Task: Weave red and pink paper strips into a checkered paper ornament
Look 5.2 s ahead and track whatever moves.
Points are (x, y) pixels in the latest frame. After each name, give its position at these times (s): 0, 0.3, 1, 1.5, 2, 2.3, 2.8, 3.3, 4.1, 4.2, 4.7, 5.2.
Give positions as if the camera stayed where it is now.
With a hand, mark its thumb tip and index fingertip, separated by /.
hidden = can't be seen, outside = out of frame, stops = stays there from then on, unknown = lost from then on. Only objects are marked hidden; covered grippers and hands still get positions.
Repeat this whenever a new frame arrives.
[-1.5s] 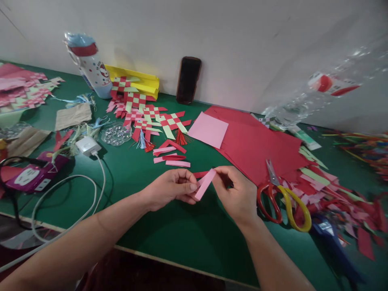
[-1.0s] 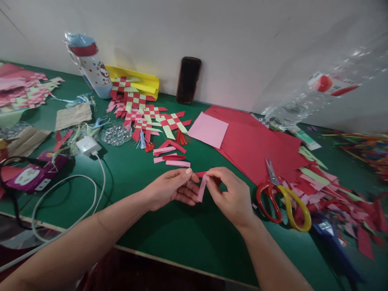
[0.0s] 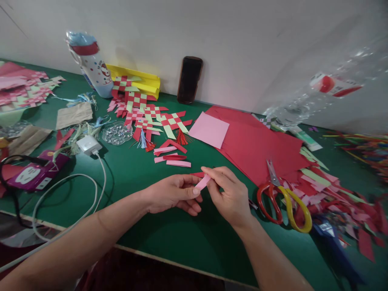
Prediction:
folded pink paper strip: (202, 183) (203, 183) (202, 170) (202, 179) (201, 177) (201, 177) (202, 177) (205, 177) stops
left hand: (206, 189)/(206, 188) (204, 186)/(199, 182) (198, 173)/(190, 177) (198, 183)/(195, 181) (197, 180)/(195, 178) (198, 181)/(194, 180) (198, 180)/(195, 181) stops
right hand: (213, 176)/(199, 168) (215, 175)/(203, 167) (206, 179)/(211, 155) (204, 174)/(205, 175) (209, 173)/(209, 173) (209, 173)/(209, 173) (208, 174)/(208, 175) (203, 177)/(203, 176) (201, 178)/(205, 168) (203, 176)/(205, 168) (204, 175)/(207, 179) (200, 177)/(203, 180)

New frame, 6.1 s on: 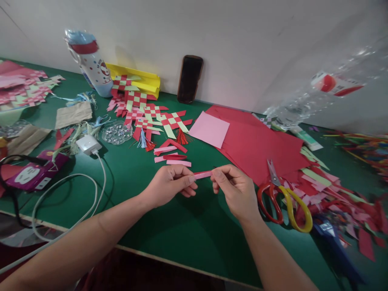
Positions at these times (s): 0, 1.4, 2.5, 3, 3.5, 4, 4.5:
right hand: (214, 169)/(213, 177) (203, 175)/(206, 187) (206, 174)/(206, 183) (210, 170)/(209, 180) (208, 171)/(209, 181) (201, 179)/(204, 187) (203, 176)/(206, 186)

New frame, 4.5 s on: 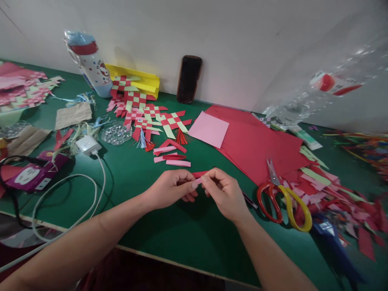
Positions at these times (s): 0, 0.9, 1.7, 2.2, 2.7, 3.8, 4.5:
folded pink paper strip: (198, 181) (203, 177) (203, 174) (216, 160) (212, 159) hidden (215, 160)
folded red paper strip: (199, 174) (199, 174) (199, 174) (199, 174) (199, 174) (208, 170) (188, 185)
folded red paper strip: (175, 157) (175, 157) (175, 157) (175, 157) (179, 154) (176, 178) (173, 172)
left hand: (203, 181)/(195, 188) (201, 177)/(191, 187) (192, 171)/(190, 179) (167, 153)/(172, 151) (169, 154)/(172, 156) (172, 190)/(176, 176) (187, 195)/(186, 188)
right hand: (202, 175)/(205, 185) (213, 170)/(213, 181) (215, 168)/(213, 177) (229, 160)/(231, 152) (217, 170)/(213, 164) (208, 172)/(207, 173) (201, 179)/(196, 176)

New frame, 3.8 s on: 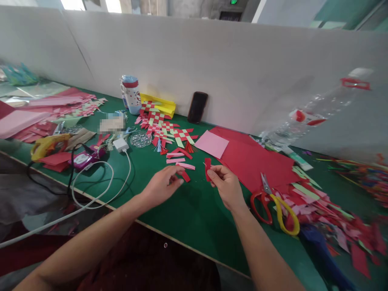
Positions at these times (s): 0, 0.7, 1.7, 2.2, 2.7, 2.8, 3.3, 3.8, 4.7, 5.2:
folded red paper strip: (208, 169) (193, 177) (174, 192) (168, 187) (169, 189) (168, 188) (167, 189) (168, 187) (166, 188) (164, 187)
folded pink paper strip: (186, 166) (186, 166) (186, 166) (185, 166) (192, 161) (192, 166) (182, 188) (176, 194) (182, 194) (177, 193)
left hand: (181, 181)/(184, 172) (192, 184)/(190, 182) (171, 201)/(176, 190) (165, 196)/(167, 199) (165, 197)/(168, 201) (166, 196)/(168, 201) (166, 196)/(168, 200) (167, 196)/(169, 198) (164, 193)/(167, 195) (161, 190)/(165, 192)
right hand: (208, 170)/(208, 173) (203, 171)/(199, 172) (178, 186)/(181, 190) (189, 164)/(191, 161) (195, 163)/(198, 166) (196, 168)/(200, 170) (182, 191)/(185, 186) (179, 195)/(177, 197) (182, 198)/(182, 202) (174, 201)/(170, 204)

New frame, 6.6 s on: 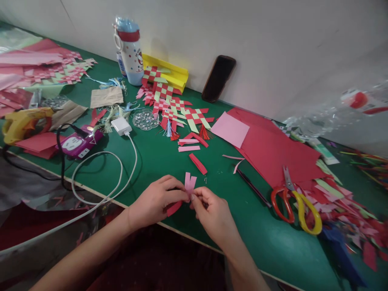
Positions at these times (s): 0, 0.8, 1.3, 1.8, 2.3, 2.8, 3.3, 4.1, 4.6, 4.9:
folded red paper strip: (175, 207) (197, 188) (191, 196) (193, 195) (194, 204) (187, 201) (204, 189) (202, 186) (205, 189) (206, 187)
folded pink paper strip: (190, 184) (187, 182) (186, 181) (186, 177) (186, 186) (203, 183) (222, 180) (220, 178) (222, 184) (215, 180)
left hand: (181, 198)/(189, 202) (190, 198)/(188, 195) (189, 198)/(194, 186) (184, 204)/(189, 195) (180, 204)/(187, 203) (193, 191)/(197, 173) (219, 179)/(214, 172) (221, 176)/(209, 175) (218, 175)/(214, 174) (216, 174)/(212, 176)
right hand: (192, 195)/(190, 198) (196, 208)/(188, 196) (198, 200)/(191, 190) (200, 200)/(193, 191) (189, 183)/(182, 178) (202, 186)/(202, 190) (220, 176)/(215, 172) (219, 173)/(213, 176) (216, 177)/(214, 184) (219, 175)/(214, 183)

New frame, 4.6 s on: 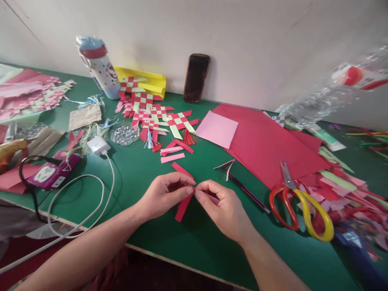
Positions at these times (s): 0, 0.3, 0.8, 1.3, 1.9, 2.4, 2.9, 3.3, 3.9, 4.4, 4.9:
folded red paper strip: (183, 206) (184, 204) (186, 205) (183, 221) (186, 232) (187, 229) (187, 230) (188, 230) (188, 228) (184, 218) (184, 219)
folded red paper strip: (182, 171) (182, 171) (182, 171) (182, 171) (182, 171) (182, 171) (182, 171) (182, 172) (188, 174) stops
folded pink paper strip: (206, 195) (198, 191) (201, 193) (193, 200) (195, 206) (189, 204) (187, 204) (185, 198) (185, 198) (185, 198) (182, 194)
left hand: (195, 189)/(194, 185) (194, 187)/(192, 189) (193, 190)/(192, 190) (188, 200)/(187, 199) (179, 249)/(183, 219) (179, 247)/(185, 218) (177, 255)/(182, 218) (175, 262)/(180, 221) (176, 261)/(181, 221) (176, 257)/(181, 219) (177, 218)/(183, 210)
right hand: (195, 190)/(196, 197) (198, 188)/(196, 196) (195, 189)/(196, 196) (194, 198)/(195, 202) (191, 204)/(190, 210) (193, 199)/(193, 204) (192, 195)/(188, 197) (194, 183)/(188, 174) (199, 178)/(193, 167) (194, 224)/(187, 215) (196, 223)/(187, 216)

